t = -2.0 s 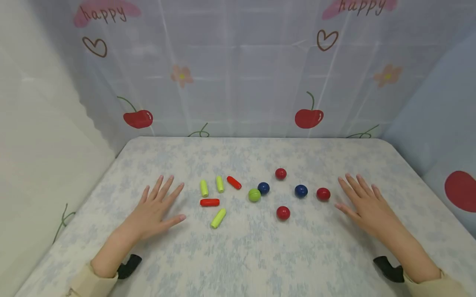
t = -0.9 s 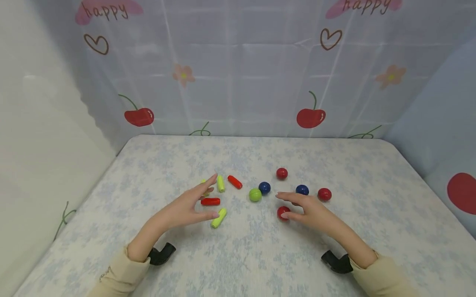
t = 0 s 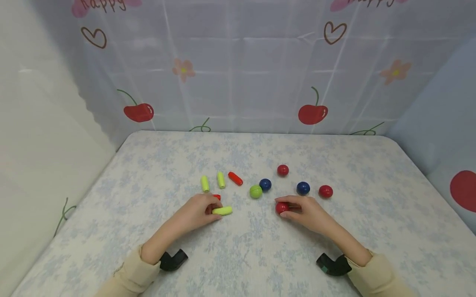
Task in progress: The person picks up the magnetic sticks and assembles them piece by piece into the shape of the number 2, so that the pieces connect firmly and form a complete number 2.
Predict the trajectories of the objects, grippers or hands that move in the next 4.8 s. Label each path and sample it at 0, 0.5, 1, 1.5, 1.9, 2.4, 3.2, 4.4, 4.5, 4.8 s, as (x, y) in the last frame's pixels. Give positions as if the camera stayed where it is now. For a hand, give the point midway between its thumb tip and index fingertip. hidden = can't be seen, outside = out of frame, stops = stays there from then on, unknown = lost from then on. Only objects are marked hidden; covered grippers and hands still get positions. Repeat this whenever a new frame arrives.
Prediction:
lime green magnetic stick: (222, 211) (234, 207) (251, 209) (257, 213) (257, 214) (267, 205) (270, 201) (250, 207) (248, 209) (239, 214)
red magnetic ball: (282, 208) (274, 208) (267, 209) (273, 213) (274, 213) (284, 207) (286, 204) (267, 210) (265, 211) (255, 218)
green magnetic ball: (256, 191) (256, 191) (256, 191) (256, 191) (256, 191) (256, 191) (248, 200) (235, 203) (233, 205) (223, 210)
left hand: (225, 215) (236, 211) (252, 212) (256, 215) (254, 213) (259, 193) (252, 202) (252, 209) (250, 211) (241, 217)
right hand: (279, 208) (272, 207) (266, 208) (263, 215) (265, 214) (274, 207) (276, 205) (259, 186) (254, 183) (236, 177)

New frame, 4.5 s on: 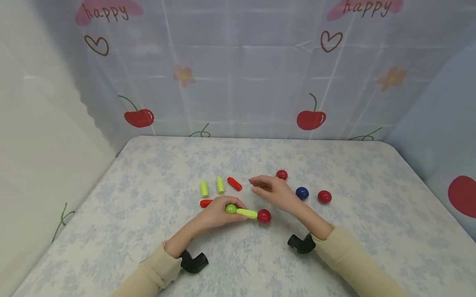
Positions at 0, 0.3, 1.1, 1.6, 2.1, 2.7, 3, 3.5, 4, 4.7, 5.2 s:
lime green magnetic stick: (247, 214) (238, 219) (234, 217) (234, 207) (239, 208) (248, 208) (250, 209) (249, 209) (250, 207) stops
red magnetic ball: (264, 216) (254, 223) (251, 220) (251, 209) (256, 211) (264, 211) (266, 211) (266, 212) (266, 210) (266, 208) (266, 207)
green magnetic ball: (231, 210) (222, 215) (218, 213) (217, 205) (222, 205) (233, 204) (234, 209) (234, 209) (234, 204) stops
red magnetic stick: (234, 184) (233, 182) (243, 184) (262, 232) (257, 230) (265, 229) (266, 230) (266, 230) (266, 228) (264, 225) (264, 225)
blue magnetic ball: (264, 190) (264, 190) (264, 190) (264, 190) (264, 190) (264, 190) (264, 190) (265, 189) (249, 225) (263, 244) (264, 243)
left hand: (249, 215) (240, 221) (236, 219) (235, 210) (239, 210) (250, 210) (257, 193) (268, 191) (252, 225) (266, 244) (248, 226)
right hand: (252, 187) (235, 181) (244, 184) (259, 226) (257, 220) (264, 214) (266, 215) (266, 215) (267, 214) stops

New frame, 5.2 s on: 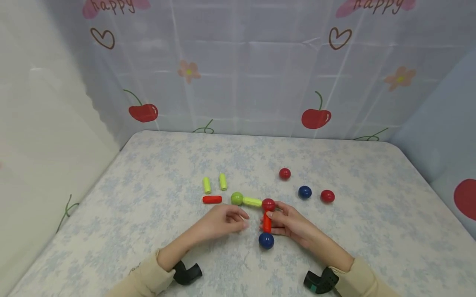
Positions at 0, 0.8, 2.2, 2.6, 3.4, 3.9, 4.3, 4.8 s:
red magnetic ball: (269, 205) (268, 203) (269, 196) stops
red magnetic stick: (267, 223) (269, 220) (270, 212) (271, 211) (271, 210) (272, 210) (270, 205) (270, 205)
blue magnetic ball: (266, 241) (268, 238) (272, 228) stops
red magnetic stick: (213, 199) (218, 201) (254, 228) (254, 228) (254, 228) (256, 224) stops
left hand: (250, 223) (215, 204) (246, 214) (243, 195) (254, 230) (254, 226) (254, 224) (248, 208)
right hand: (269, 209) (270, 207) (273, 198) (273, 198) (273, 196) (274, 196) (273, 205) (265, 225)

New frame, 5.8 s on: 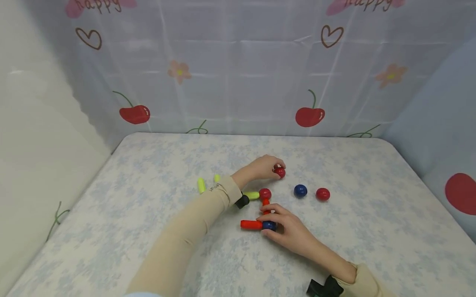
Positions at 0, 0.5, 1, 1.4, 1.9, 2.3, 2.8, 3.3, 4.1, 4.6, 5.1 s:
red magnetic ball: (280, 172) (258, 177) (228, 222) (233, 223) (233, 222) (233, 224) (233, 223) (233, 223) (233, 223) (233, 223) (233, 218)
lime green magnetic stick: (202, 186) (202, 186) (202, 186) (202, 186) (202, 186) (202, 186) (202, 186) (202, 183) (221, 241) (231, 244) (234, 238)
left hand: (284, 173) (262, 179) (234, 225) (239, 226) (239, 225) (235, 221) (202, 182) (206, 183) (226, 227) (235, 229) (237, 221)

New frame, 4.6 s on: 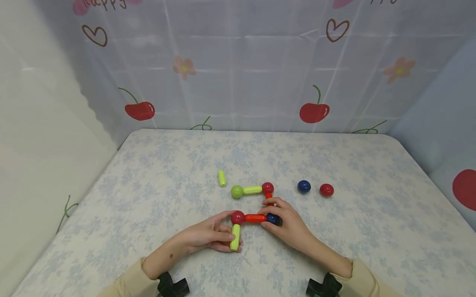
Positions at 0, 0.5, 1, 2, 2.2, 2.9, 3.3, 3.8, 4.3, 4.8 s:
lime green magnetic stick: (235, 238) (237, 232) (238, 231) stops
blue magnetic ball: (303, 186) (303, 186) (303, 186) (244, 251) (241, 248) stops
left hand: (239, 223) (241, 216) stops
right hand: (261, 220) (261, 215) (287, 185) (245, 246) (242, 245) (257, 206) (230, 169) (225, 182) stops

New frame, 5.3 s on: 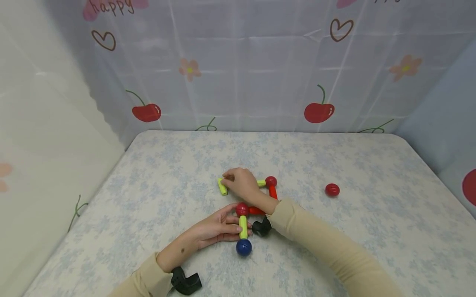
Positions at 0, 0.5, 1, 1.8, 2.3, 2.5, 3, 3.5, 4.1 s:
lime green magnetic stick: (222, 186) (221, 187) (222, 185) (231, 178) (265, 231) (266, 244) (261, 245) stops
red magnetic ball: (332, 190) (332, 190) (332, 190) (332, 190) (332, 190) (332, 190) (332, 190) (332, 190) (324, 197)
right hand: (223, 179) (219, 186) (222, 183) (233, 180) (265, 232) (265, 245) (260, 247) (274, 221) (318, 200)

